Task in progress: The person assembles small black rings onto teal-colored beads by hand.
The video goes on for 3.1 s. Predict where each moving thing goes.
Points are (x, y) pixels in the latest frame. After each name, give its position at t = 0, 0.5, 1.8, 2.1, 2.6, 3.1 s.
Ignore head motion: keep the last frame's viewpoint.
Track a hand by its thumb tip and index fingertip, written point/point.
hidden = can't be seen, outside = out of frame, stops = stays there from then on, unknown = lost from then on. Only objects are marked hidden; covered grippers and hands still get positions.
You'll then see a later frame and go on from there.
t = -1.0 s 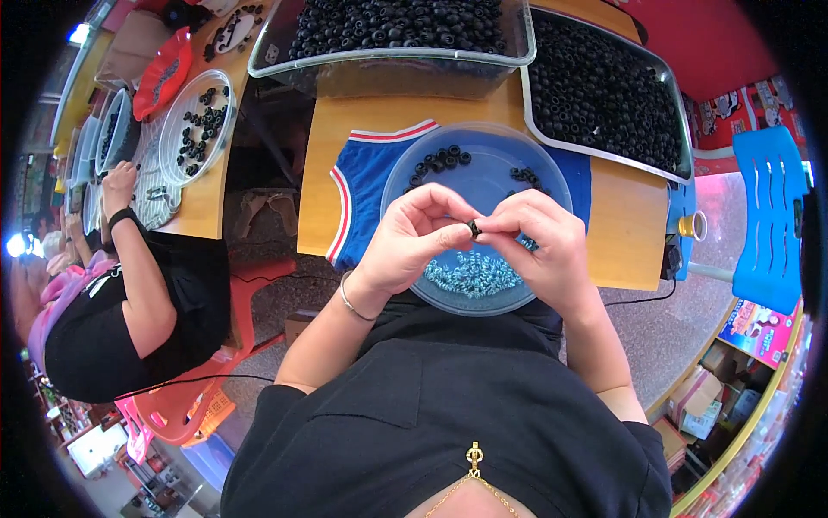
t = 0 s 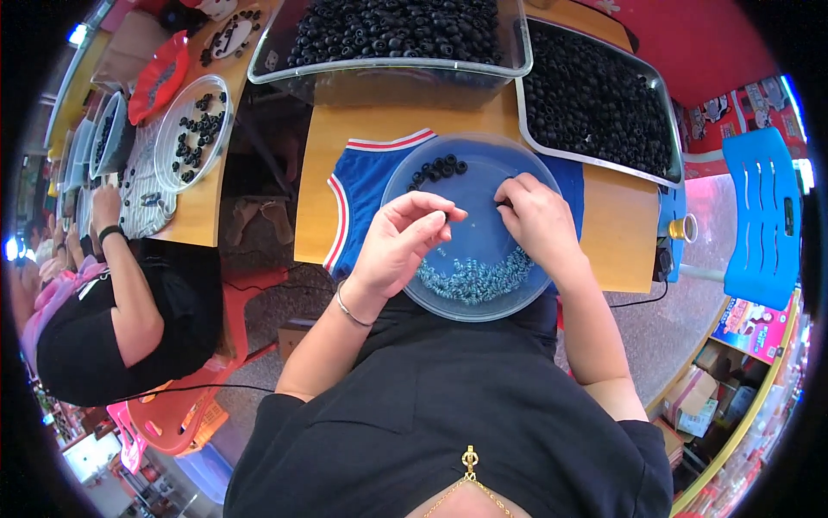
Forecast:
black ring with teal bead: (448, 218) (465, 233) (470, 249) (496, 181) hidden hidden
small black ring: (505, 203) (482, 236) (475, 249) (499, 182) hidden hidden
left hand: (440, 215)/(451, 202) (452, 227)/(464, 212) (466, 244)/(468, 205) (489, 166)/(483, 150) (431, 217)/(432, 200) (466, 230)/(477, 212)
right hand: (510, 204)/(511, 195) (488, 243)/(493, 227) (465, 266)/(472, 240) (493, 238)/(504, 188) (457, 252)/(452, 242) (497, 235)/(494, 225)

